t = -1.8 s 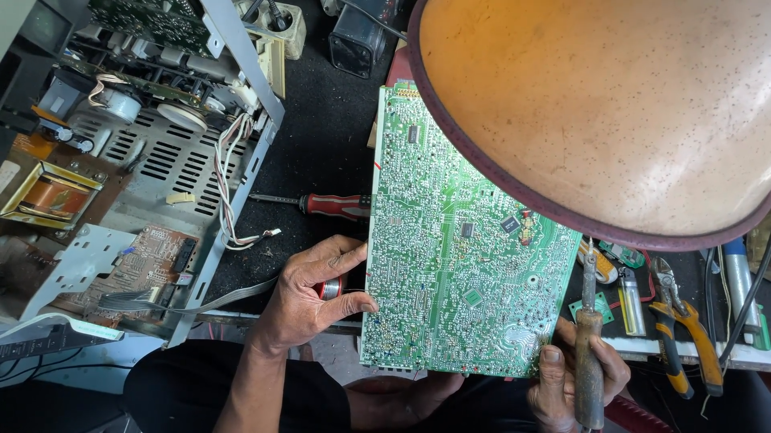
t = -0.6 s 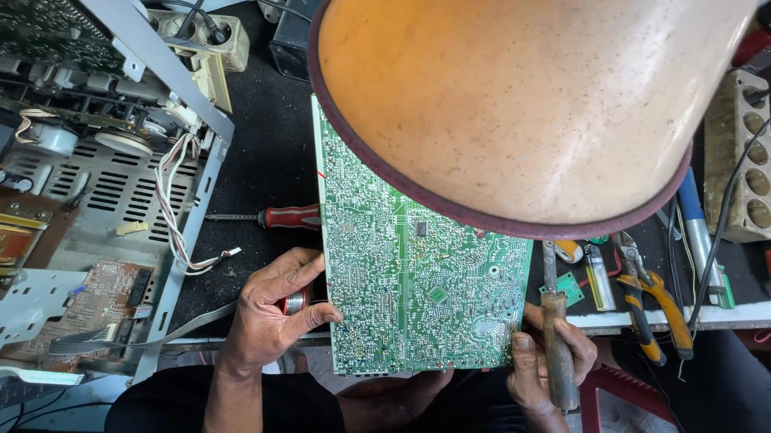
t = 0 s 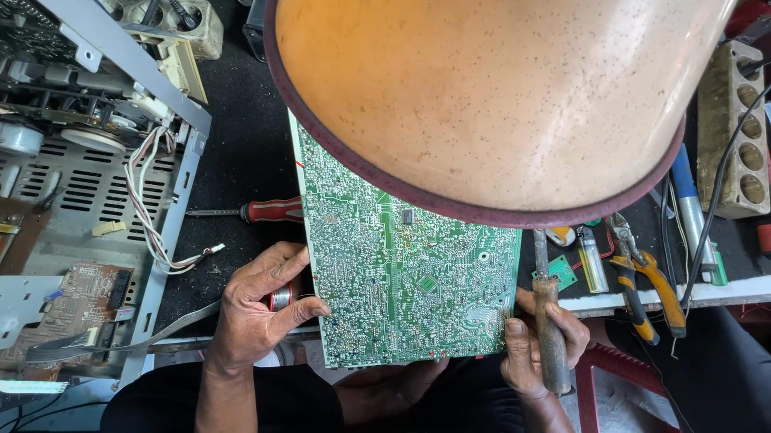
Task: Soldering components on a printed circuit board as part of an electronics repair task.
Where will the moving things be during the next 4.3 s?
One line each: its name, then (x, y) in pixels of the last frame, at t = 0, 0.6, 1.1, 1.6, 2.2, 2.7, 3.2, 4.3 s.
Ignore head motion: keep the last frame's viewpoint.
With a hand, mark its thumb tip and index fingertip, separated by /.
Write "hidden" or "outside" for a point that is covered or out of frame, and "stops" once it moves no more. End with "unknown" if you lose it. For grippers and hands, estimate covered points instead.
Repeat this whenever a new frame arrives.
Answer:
large green circuit board: (407, 243) (406, 240) (405, 240) (407, 248) (405, 237) (405, 230) (407, 224) (401, 220)
wooden-handled soldering iron: (547, 298) (546, 298) (545, 297) (544, 297) (543, 287) (570, 288) (635, 279) outside
left hand: (328, 313)/(314, 250) (328, 311)/(315, 250) (328, 307)/(316, 248) (328, 296)/(314, 240) (331, 287)/(317, 230) (333, 286)/(313, 228) (329, 280)/(300, 231) outside/(465, 425)
right hand: (514, 324)/(553, 312) (514, 324)/(551, 312) (512, 325)/(551, 310) (510, 330)/(548, 312) (512, 331)/(546, 301) (546, 323)/(577, 304) (601, 298)/(642, 283) outside

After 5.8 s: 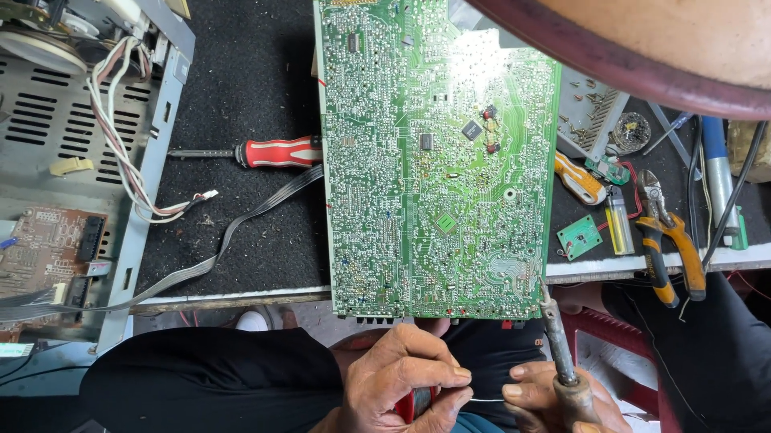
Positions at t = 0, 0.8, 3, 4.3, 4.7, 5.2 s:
wooden-handled soldering iron: (571, 385) (749, 368) outside (742, 254) (576, 259) (566, 237)
left hand: (469, 392)/(463, 379) (431, 355)/(430, 346) (406, 252)/(415, 229) (485, 207)/(466, 206) (493, 231)/(479, 232) (492, 230)/(482, 230)
right hand: (512, 404)/(517, 394) (680, 400)/(652, 347) outside (728, 264)/(767, 242) (520, 267)/(583, 272) (533, 253)/(570, 256)

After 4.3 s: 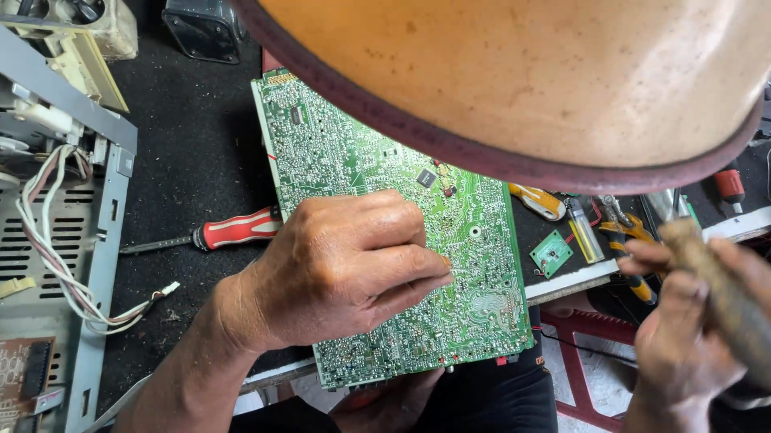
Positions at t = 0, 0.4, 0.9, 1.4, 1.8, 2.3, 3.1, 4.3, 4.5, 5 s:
wooden-handled soldering iron: (699, 259) (550, 297) (535, 276) (700, 346) (670, 374) (608, 395) (614, 398) (607, 400) (589, 417) hidden
left hand: (450, 270)/(432, 270) (463, 291)/(450, 292) (461, 289)/(453, 289) (458, 267)/(433, 268) (459, 282)/(440, 283) (458, 287)/(448, 288) (462, 298)/(458, 297) (438, 296)/(412, 298) (423, 301)/(398, 303) (416, 285)/(388, 284)
right hand: (689, 270)/(717, 244) (500, 311)/(559, 313) (509, 295)/(543, 296) (718, 392)/(722, 370) (704, 376)/(638, 354) (623, 405)/(595, 399) (660, 426)/(634, 412) outside/(646, 405) outside/(617, 420) outside/(729, 410)

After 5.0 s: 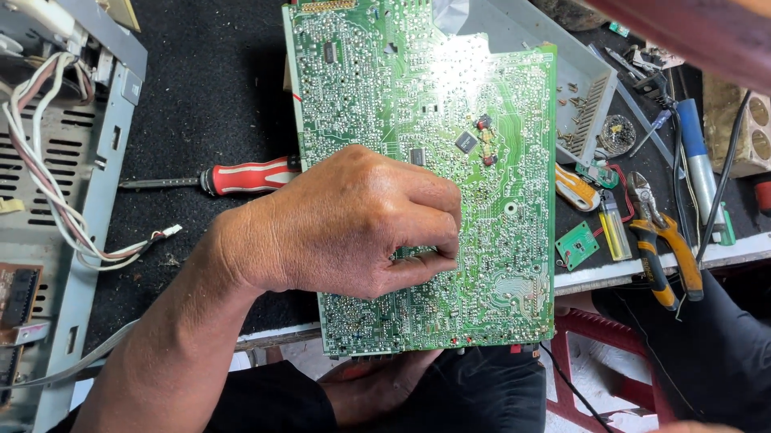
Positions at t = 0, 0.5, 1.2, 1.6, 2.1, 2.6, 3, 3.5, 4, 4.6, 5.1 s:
wooden-handled soldering iron: hidden hidden hidden (678, 357) (662, 351) (643, 347) (633, 346) (627, 346) (628, 351) (610, 324) (596, 317)
left hand: (454, 256)/(424, 251) (449, 258)/(415, 249) (442, 259)/(435, 257) (446, 264)/(440, 261) (440, 265)/(429, 267) (444, 266)/(440, 265) (450, 265)/(440, 264) (453, 261)/(434, 261) (470, 226)/(454, 230) (473, 211)/(462, 216) (477, 214)/(464, 214)
right hand: outside/(750, 427) outside/(713, 423) (643, 389)/(704, 385) (650, 384)/(690, 360) (558, 331)/(562, 284) (597, 385)/(559, 334) (637, 375)/(559, 334) (614, 371)/(557, 331) (664, 363)/(598, 332) (631, 359)/(641, 322) (621, 348)/(626, 321)

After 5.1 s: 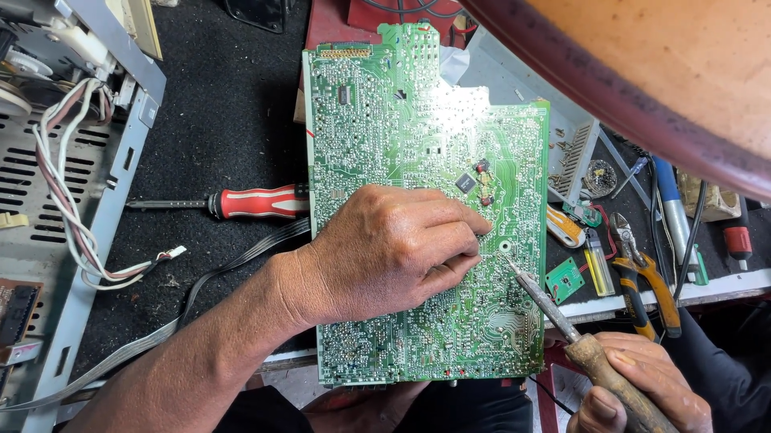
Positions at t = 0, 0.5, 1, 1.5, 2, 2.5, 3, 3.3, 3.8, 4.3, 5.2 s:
wooden-handled soldering iron: (585, 351) (581, 345) (578, 343) (578, 342) (578, 341) (575, 344) (574, 344) (602, 355) (581, 348) stops
right hand: (609, 382)/(612, 356) (604, 376)/(613, 352) (599, 375)/(609, 348) (597, 373)/(606, 346) (600, 368)/(610, 345) (591, 375)/(610, 350) (592, 374)/(611, 349) (632, 385)/(641, 359) (602, 370)/(616, 352) (600, 370)/(609, 351) (597, 370)/(611, 347)

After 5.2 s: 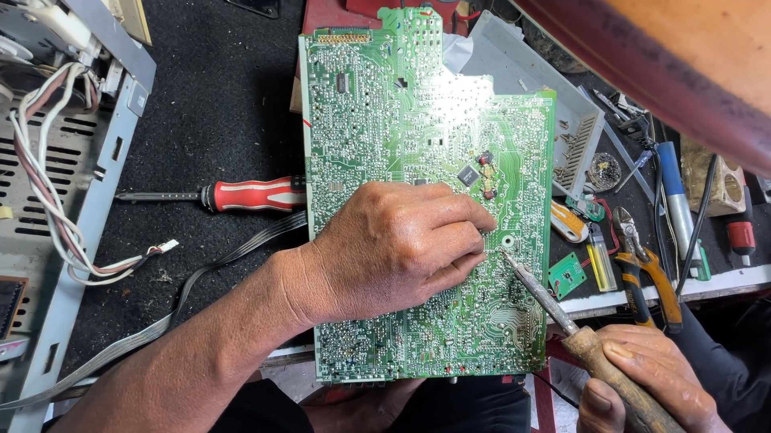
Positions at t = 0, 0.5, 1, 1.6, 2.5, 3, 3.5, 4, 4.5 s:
wooden-handled soldering iron: (583, 344) (583, 344) (595, 353) (585, 348) (582, 347) (580, 348) (609, 353) (598, 346) (593, 345)
right hand: (602, 369)/(616, 345) (604, 370)/(615, 347) (614, 379)/(638, 353) (610, 372)/(622, 353) (599, 375)/(623, 354) (591, 375)/(616, 356) (631, 385)/(647, 356) (616, 372)/(639, 356) (615, 370)/(634, 351)

